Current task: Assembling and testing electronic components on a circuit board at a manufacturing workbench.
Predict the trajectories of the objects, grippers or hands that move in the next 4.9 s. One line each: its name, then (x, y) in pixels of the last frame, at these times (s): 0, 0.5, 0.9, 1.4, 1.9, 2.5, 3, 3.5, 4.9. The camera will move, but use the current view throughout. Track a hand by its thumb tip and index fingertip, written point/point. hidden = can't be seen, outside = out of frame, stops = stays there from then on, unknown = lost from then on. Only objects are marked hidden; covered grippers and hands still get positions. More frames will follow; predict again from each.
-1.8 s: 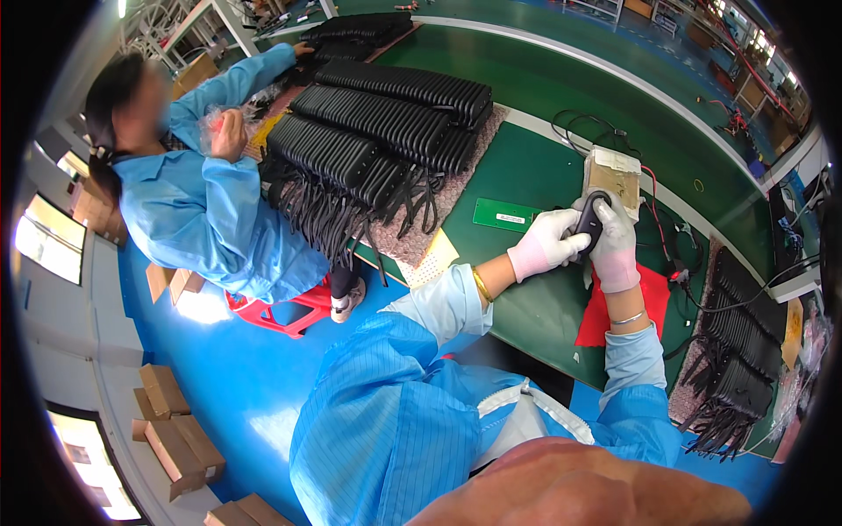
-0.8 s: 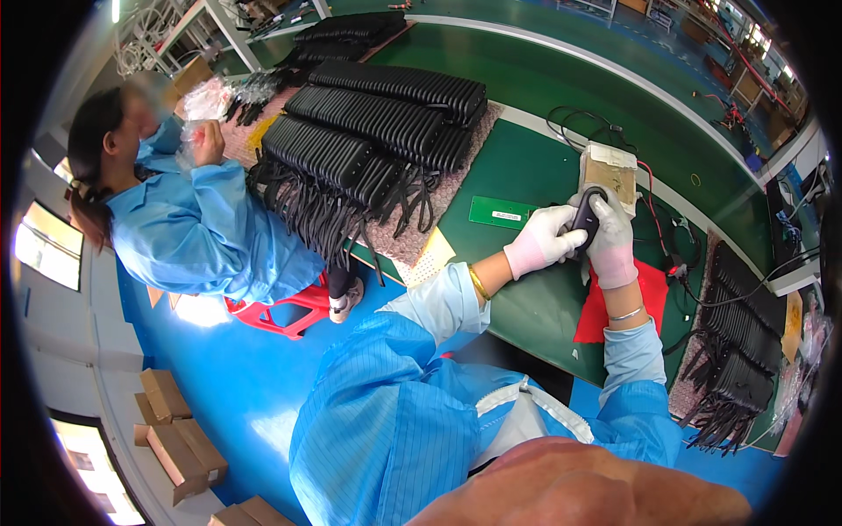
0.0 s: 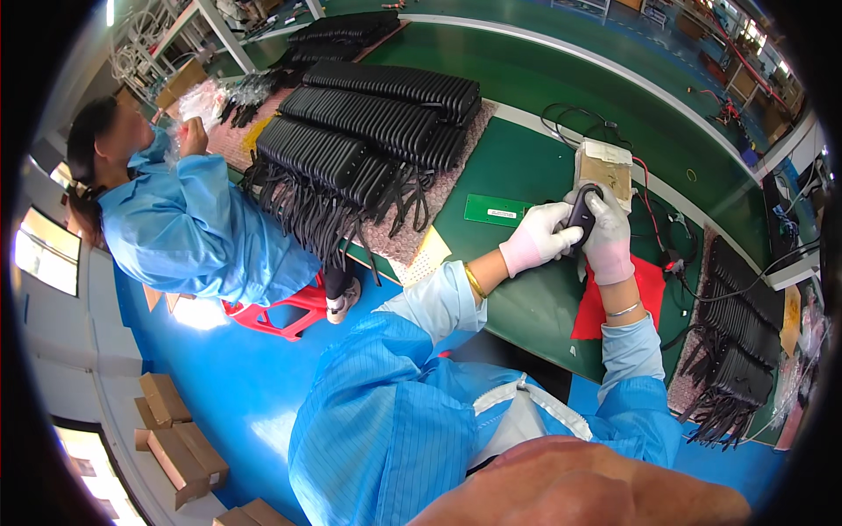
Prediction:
black remote control with wrist strap: (581, 217) (581, 217) (574, 199) (542, 168) (543, 169) (543, 169) (547, 172) stops
left hand: (572, 237)/(575, 229) (571, 237)/(573, 232) (566, 217)/(567, 211) (539, 183)/(543, 177) (544, 186)/(550, 184) stops
right hand: (592, 200)/(580, 183) (592, 199)/(581, 183) (594, 193)/(585, 179) (559, 214)/(553, 226) (566, 206)/(560, 218) (565, 208)/(557, 219) (569, 207)/(563, 219) (569, 204)/(562, 215) (571, 204)/(563, 211)

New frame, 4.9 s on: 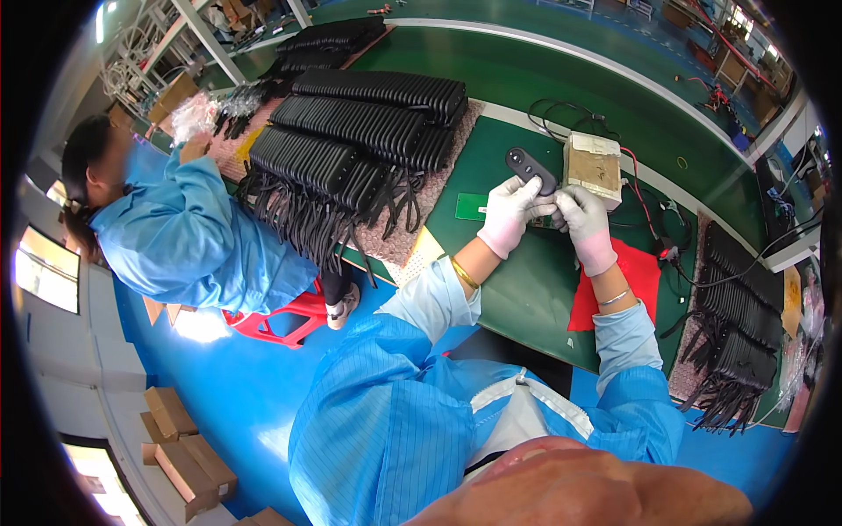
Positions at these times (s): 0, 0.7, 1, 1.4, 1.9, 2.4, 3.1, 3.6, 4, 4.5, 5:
black remote control with wrist strap: (530, 171) (525, 169) (528, 175) (514, 159) (535, 169) (550, 174) (566, 198) (569, 204) stops
left hand: (534, 182)/(540, 182) (534, 186)/(539, 183) (529, 185)/(536, 185) (517, 172)/(523, 168) (534, 187)/(541, 183) (547, 193)/(554, 190) (558, 216)/(561, 211) (560, 234)/(562, 224) (561, 242)/(562, 228) (562, 223)/(561, 226) (562, 224)/(560, 227)
right hand: (560, 196)/(553, 204) (556, 200)/(551, 204) (556, 203)/(548, 205) (597, 212)/(601, 204) (661, 258)/(656, 244) (667, 254)/(659, 240) (572, 185)/(558, 182) (579, 189)/(567, 183) stops

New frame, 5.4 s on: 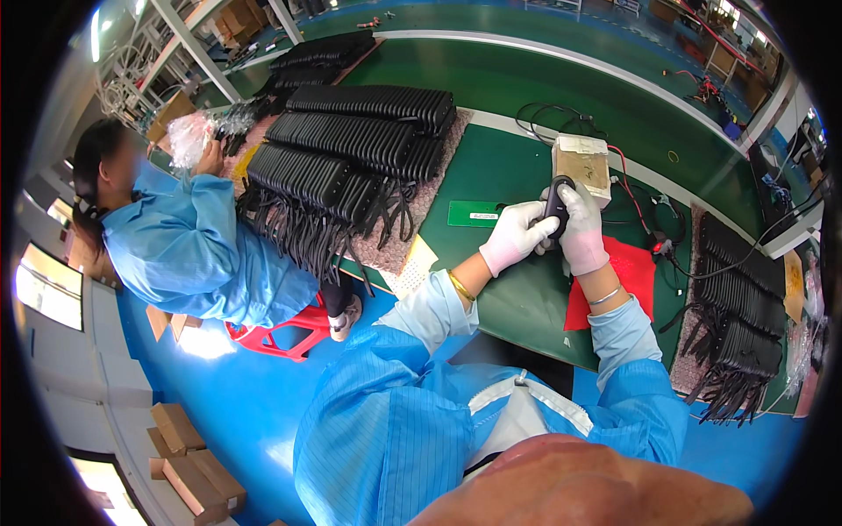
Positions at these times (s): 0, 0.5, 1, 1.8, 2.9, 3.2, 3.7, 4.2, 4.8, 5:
black remote control with wrist strap: (558, 206) (556, 207) (555, 207) (556, 207) (512, 171) (519, 175) (515, 175) (513, 176) (516, 175) (528, 182)
left hand: (552, 225)/(551, 228) (550, 226)/(551, 227) (550, 224)/(552, 225) (549, 226)/(552, 223) (515, 185)/(522, 185) (520, 189)/(528, 190) (518, 189)/(526, 190) (517, 190)/(523, 191) (520, 191)/(527, 192) (523, 192)/(529, 186)

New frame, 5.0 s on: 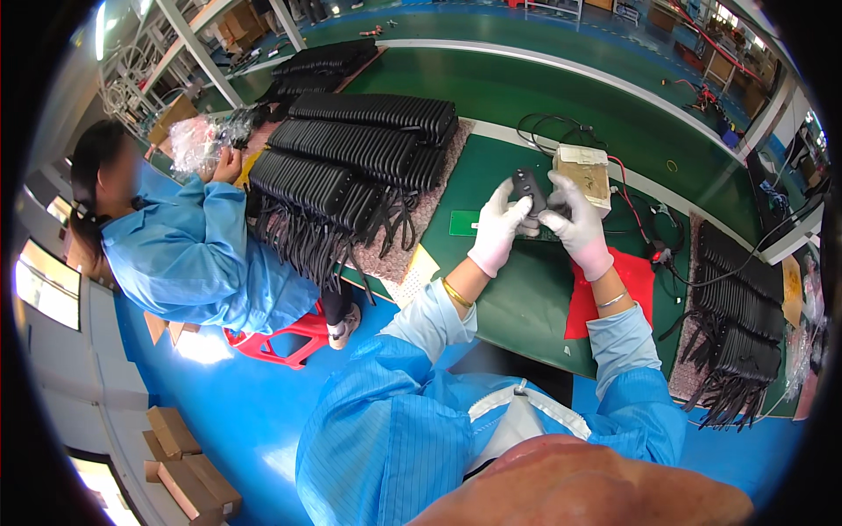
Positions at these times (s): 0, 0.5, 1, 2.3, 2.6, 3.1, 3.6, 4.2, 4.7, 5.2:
black remote control with wrist strap: (529, 192) (532, 190) (533, 185) (724, 342) hidden hidden hidden hidden hidden hidden
black remote control with wrist strap: hidden hidden hidden hidden hidden hidden hidden (370, 197) (540, 171) (526, 185)
left hand: (524, 202)/(530, 196) (542, 216)/(535, 187) (534, 214)/(538, 192) (543, 245)/(555, 232) (563, 267)/(572, 253) (557, 235)/(561, 230) (539, 216)/(539, 212) (402, 162)/(395, 162) (541, 192)/(539, 191) (533, 199)/(534, 202)
right hand: (545, 210)/(540, 205) (549, 212)/(543, 198) (549, 212)/(540, 202) (712, 346)/(725, 350) (716, 321)/(741, 313) (531, 243)/(528, 223) (505, 252)/(500, 236) (515, 241)/(511, 220) (550, 209)/(558, 188) (549, 212)/(562, 202)

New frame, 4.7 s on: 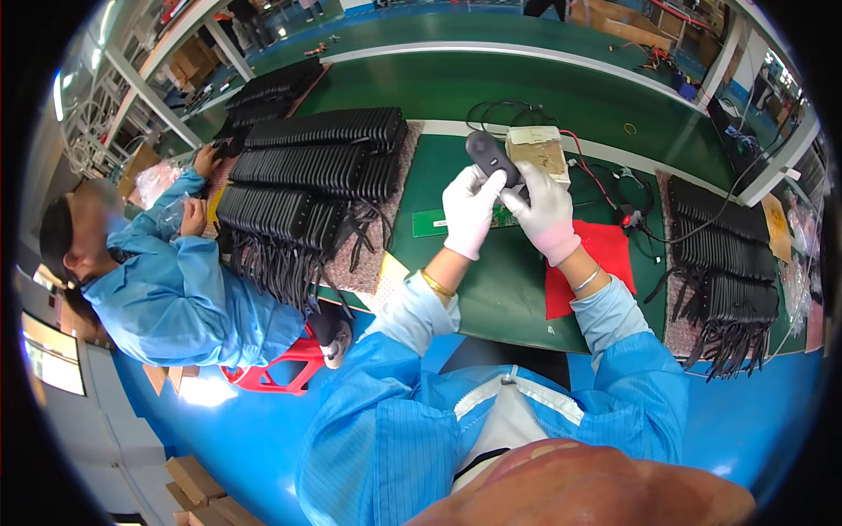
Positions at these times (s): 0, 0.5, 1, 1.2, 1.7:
black remote control with wrist strap: (493, 159) (483, 175) (482, 172) (481, 176) (477, 162)
right hand: (510, 195)/(515, 172) (511, 198)/(522, 185) (511, 194)/(513, 195) (512, 194)/(509, 197) (619, 279)/(624, 257)

